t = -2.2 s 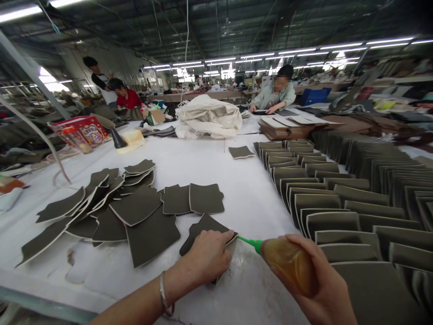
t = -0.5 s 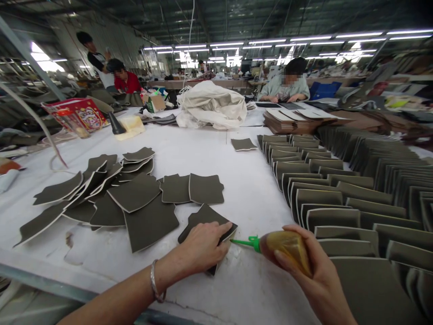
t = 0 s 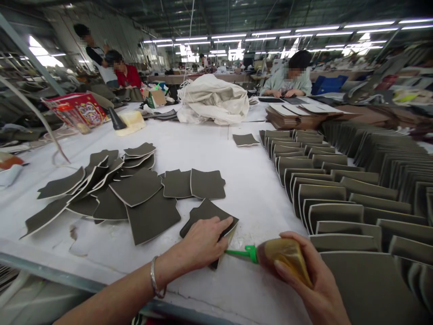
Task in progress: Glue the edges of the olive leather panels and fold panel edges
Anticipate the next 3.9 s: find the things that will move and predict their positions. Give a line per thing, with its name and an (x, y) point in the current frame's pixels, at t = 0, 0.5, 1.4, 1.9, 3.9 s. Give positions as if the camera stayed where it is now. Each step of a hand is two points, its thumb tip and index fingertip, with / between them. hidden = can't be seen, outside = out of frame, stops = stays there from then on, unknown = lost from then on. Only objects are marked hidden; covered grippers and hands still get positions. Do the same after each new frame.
glue squeeze bottle with green nozzle: (282, 259) (279, 270) (288, 242) (284, 255) hidden
olive leather panel: (208, 223) (208, 224) (210, 221) (209, 221) (237, 149)
left hand: (223, 237)/(235, 220) (223, 238)/(234, 221) (222, 234)/(236, 222) (223, 235)/(236, 221) (216, 154)/(212, 156)
right hand: (277, 263)/(281, 240) (277, 271)/(279, 246) (282, 246)/(291, 228) (280, 253)/(287, 235) unknown

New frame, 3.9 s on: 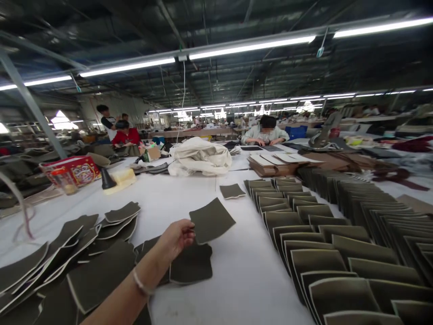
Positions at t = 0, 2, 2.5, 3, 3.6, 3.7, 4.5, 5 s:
olive leather panel: (212, 220) (229, 192) stops
olive leather panel: (191, 263) outside outside (192, 312) (191, 308) (188, 312) stops
left hand: (195, 222)/(190, 225) outside outside outside outside/(212, 319) (201, 324)/(220, 313) outside/(225, 313) outside/(226, 314)

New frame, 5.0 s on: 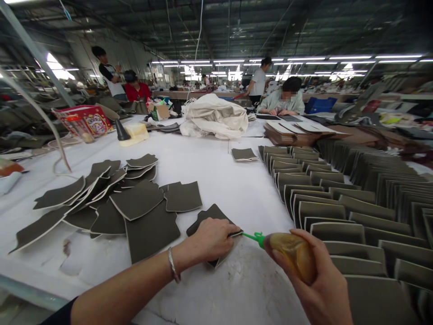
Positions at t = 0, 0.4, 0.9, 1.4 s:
glue squeeze bottle with green nozzle: (290, 255) (290, 258) (288, 267) (284, 275)
right hand: (278, 254)/(290, 235) (281, 254)/(292, 238) (282, 262)/(290, 244) (279, 268)/(285, 252)

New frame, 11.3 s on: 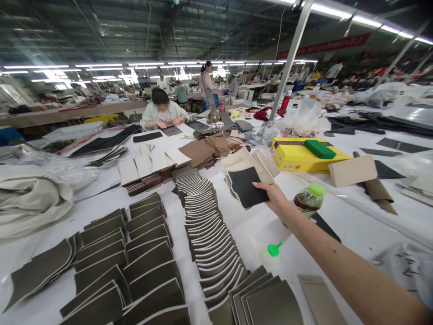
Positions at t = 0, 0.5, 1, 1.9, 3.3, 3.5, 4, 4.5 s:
bunch of beige and black panels: (248, 180) (226, 316) hidden hidden hidden hidden hidden hidden
beige leather panel: (266, 163) (248, 204) hidden hidden hidden hidden hidden hidden
right hand: (255, 178)/(252, 178) (246, 297)/(232, 261) unknown

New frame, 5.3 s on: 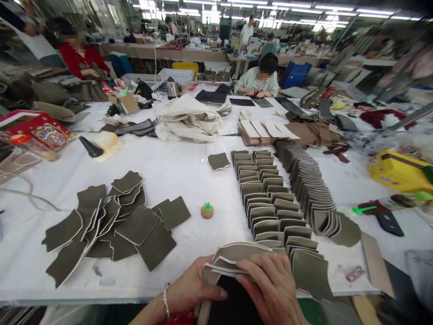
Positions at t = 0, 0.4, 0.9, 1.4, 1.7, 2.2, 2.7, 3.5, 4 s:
bunch of beige and black panels: (233, 296) (234, 297) (234, 293) (233, 291) (232, 286) (238, 278) (213, 268) (196, 251) (196, 251)
beige leather panel: (240, 252) (239, 253) (242, 251) (241, 248) (240, 245) (241, 241) (227, 224) (213, 300) outside
left hand: (231, 302)/(238, 271) (236, 304)/(240, 277) (235, 299)/(240, 270) (237, 295)/(238, 275) (236, 290)/(240, 266) (233, 281)/(241, 255) (204, 259)/(206, 253) (208, 285)/(208, 288) outside
right hand: (242, 269)/(237, 265) (245, 262)/(243, 272) (249, 264)/(246, 259) (247, 258)/(245, 270) (247, 257)/(242, 259) (255, 243)/(254, 230) (237, 222)/(235, 224) (219, 290)/(220, 291) outside

